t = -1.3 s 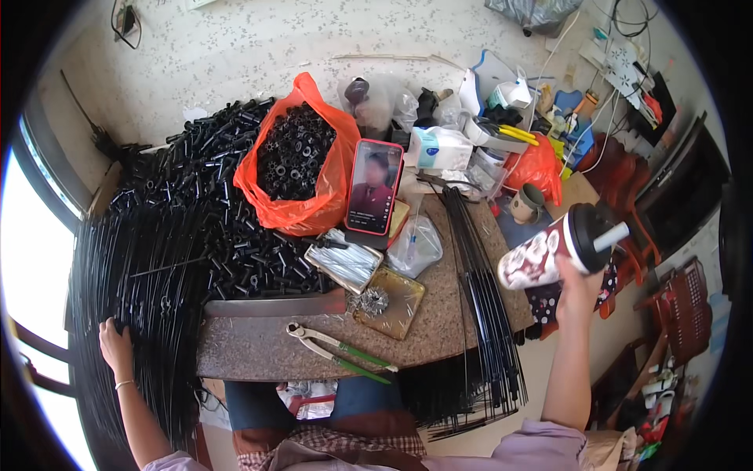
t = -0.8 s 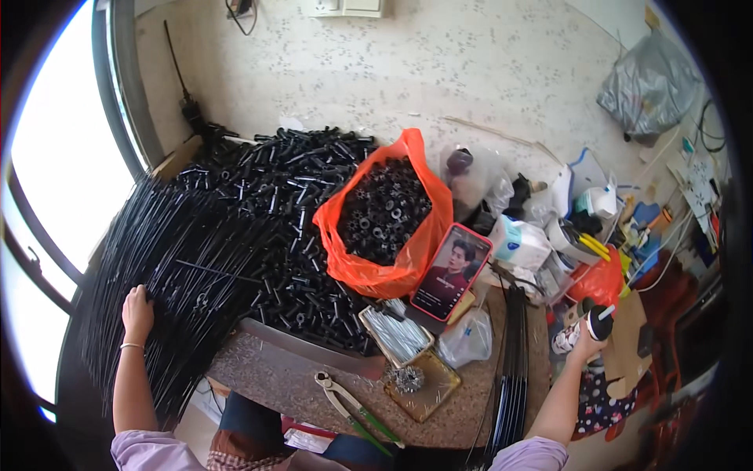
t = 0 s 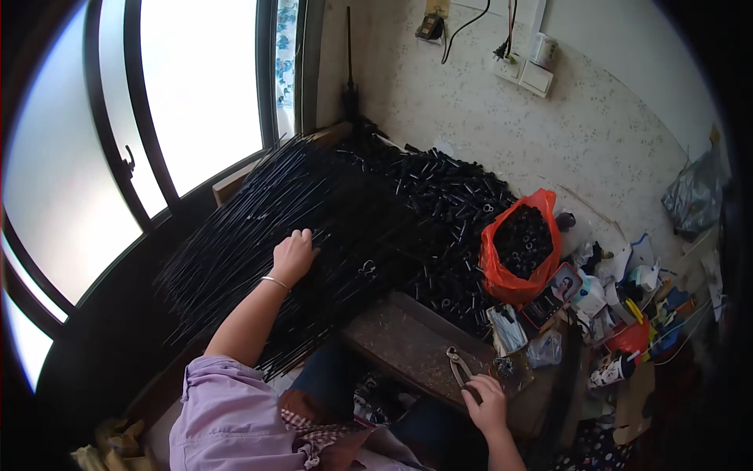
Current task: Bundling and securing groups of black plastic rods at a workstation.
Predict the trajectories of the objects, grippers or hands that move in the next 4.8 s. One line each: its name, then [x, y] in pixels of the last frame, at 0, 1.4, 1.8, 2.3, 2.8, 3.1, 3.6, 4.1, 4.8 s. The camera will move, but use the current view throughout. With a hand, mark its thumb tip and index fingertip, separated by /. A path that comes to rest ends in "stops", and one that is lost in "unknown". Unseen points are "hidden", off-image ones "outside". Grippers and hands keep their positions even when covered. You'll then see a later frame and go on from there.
green-handled pincers: [465, 379] [479, 389] stops
bundle of thin black rods: hidden [461, 275] [489, 287] [486, 298] [461, 299] [467, 351] [424, 373] [426, 374] [432, 367]
left hand: [320, 248]/[305, 241] [467, 278]/[479, 270] [325, 276]/[319, 274] [330, 202]/[335, 199] [482, 294]/[489, 299] [470, 374]/[479, 372] [420, 387]/[430, 377] [415, 393]/[424, 374] [417, 399]/[452, 382]
right hand: [466, 392]/[471, 384] [410, 387]/[413, 363] [470, 360]/[460, 355] [466, 370]/[458, 364] [412, 398]/[417, 383] [476, 383]/[454, 365] [512, 305]/[486, 296] [421, 341]/[419, 335] [506, 355]/[478, 349]

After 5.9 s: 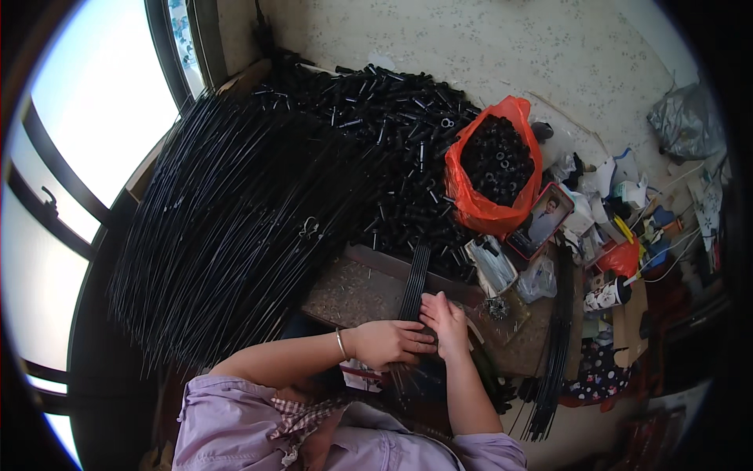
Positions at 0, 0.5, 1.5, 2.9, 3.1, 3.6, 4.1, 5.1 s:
bundle of thin black rods: [406, 330] [403, 340] [419, 323] [407, 332] [401, 354] [388, 336] [389, 337] [387, 342]
short thin metal wire: hidden hidden [482, 264] [432, 360] [386, 438] hidden hidden hidden
short thin metal wire: hidden hidden hidden hidden hidden hidden [485, 267] [428, 274]
left hand: [399, 368]/[419, 360] [409, 364]/[423, 351] [449, 349]/[461, 337] [409, 357]/[422, 316] [387, 358]/[422, 317] [373, 362]/[404, 331] [375, 370]/[405, 333] [375, 370]/[404, 332]
right hand: [445, 291]/[432, 291] [421, 367]/[420, 343] [489, 268]/[489, 263] [459, 368]/[449, 358] [409, 441]/[390, 435] [490, 271]/[492, 270] [486, 272]/[489, 266] [441, 281]/[437, 274]

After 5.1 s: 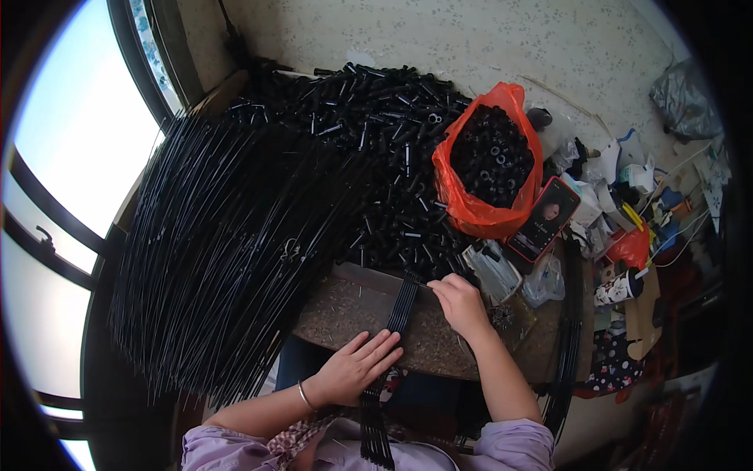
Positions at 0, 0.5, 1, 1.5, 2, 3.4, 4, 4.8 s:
short thin metal wire: [424, 284] [434, 275] [425, 283] [420, 278] [447, 287] [502, 265] [451, 230] hidden
right hand: [438, 291]/[434, 284] [443, 283]/[440, 279] [440, 290]/[434, 283] [433, 284]/[429, 280] [459, 292]/[458, 288] [499, 272]/[504, 267] [446, 241]/[452, 226] [493, 271]/[496, 266]

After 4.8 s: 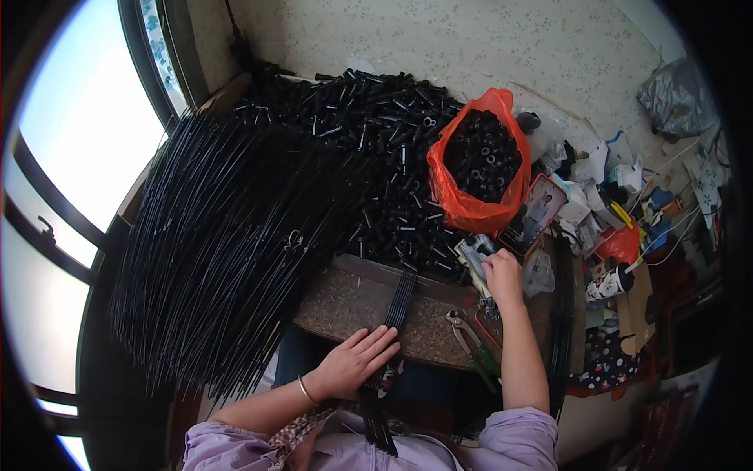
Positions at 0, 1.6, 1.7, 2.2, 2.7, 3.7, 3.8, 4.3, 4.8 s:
bundle of thin black rods: [384, 353] [388, 352] [385, 350] [377, 393] [362, 318] [402, 372] [403, 376] [404, 366] [399, 382]
black plastic tube sleeve: hidden hidden hidden hidden hidden hidden hidden [401, 149] [410, 250]
short thin metal wire: [484, 258] [421, 274] hidden hidden hidden [415, 337] [418, 334] [423, 328] [424, 338]
left hand: [367, 379]/[397, 343] [384, 388]/[403, 342] [385, 390]/[400, 341] [393, 395]/[406, 356] [382, 321]/[388, 333] [427, 327]/[446, 303] [416, 232]/[428, 209] [397, 158]/[405, 145] [403, 276]/[406, 263]
right hand: [484, 265]/[488, 261] [432, 278]/[429, 264] [423, 307]/[418, 269] outside [390, 389]/[361, 366] [414, 343]/[405, 335] [418, 341]/[408, 337] [416, 333]/[408, 331] [417, 343]/[412, 339]

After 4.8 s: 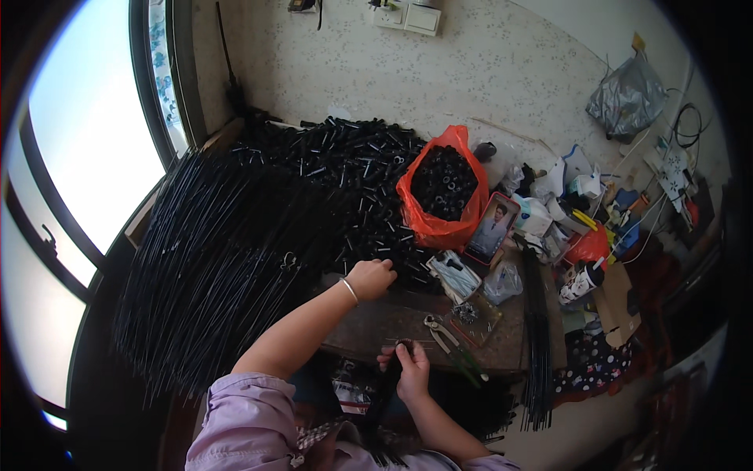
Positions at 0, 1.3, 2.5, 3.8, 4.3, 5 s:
bundle of thin black rods: [388, 383] [370, 407] [369, 401] [369, 404] [369, 401] [369, 412]
black plastic tube sleeve: [389, 268] [344, 350] [342, 345] [348, 351] [355, 325] [380, 337]
short thin metal wire: [407, 340] [384, 356] [379, 353] hidden hidden hidden
left hand: [385, 291]/[387, 280] [366, 358]/[370, 347] [364, 357]/[368, 345] [365, 367]/[367, 357] [379, 334]/[394, 321] [380, 349]/[382, 333]
right hand: [402, 345]/[396, 343] [385, 360]/[388, 354] [382, 357]/[384, 353] [378, 368]/[363, 363] [379, 366]/[374, 366] [381, 369]/[376, 365]

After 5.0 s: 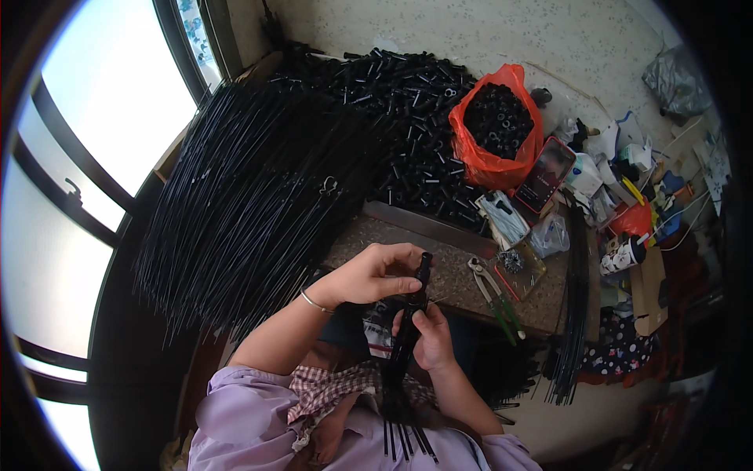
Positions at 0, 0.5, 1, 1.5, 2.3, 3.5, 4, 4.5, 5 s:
bundle of thin black rods: [399, 359] [399, 352] [400, 358] [399, 358] [400, 360] [406, 375] [404, 313] [403, 306] [401, 304]
black plastic tube sleeve: [421, 276] [411, 282] [425, 292] [435, 292] [438, 297] [422, 355] [426, 285] [412, 288] [413, 279]
left hand: [420, 289]/[424, 271] [422, 284]/[403, 290] [422, 328]/[419, 293] [422, 319]/[421, 302] [422, 323]/[422, 302] [407, 348]/[413, 336] [422, 317]/[420, 293] [415, 326]/[422, 290] [415, 318]/[419, 287]
right hand: [418, 312]/[412, 308] [413, 312]/[409, 311] [422, 317]/[415, 305] [429, 315]/[422, 306] [433, 320]/[420, 305] [414, 360]/[409, 340] [415, 317]/[420, 309] [405, 316]/[424, 300] [405, 311]/[415, 304]

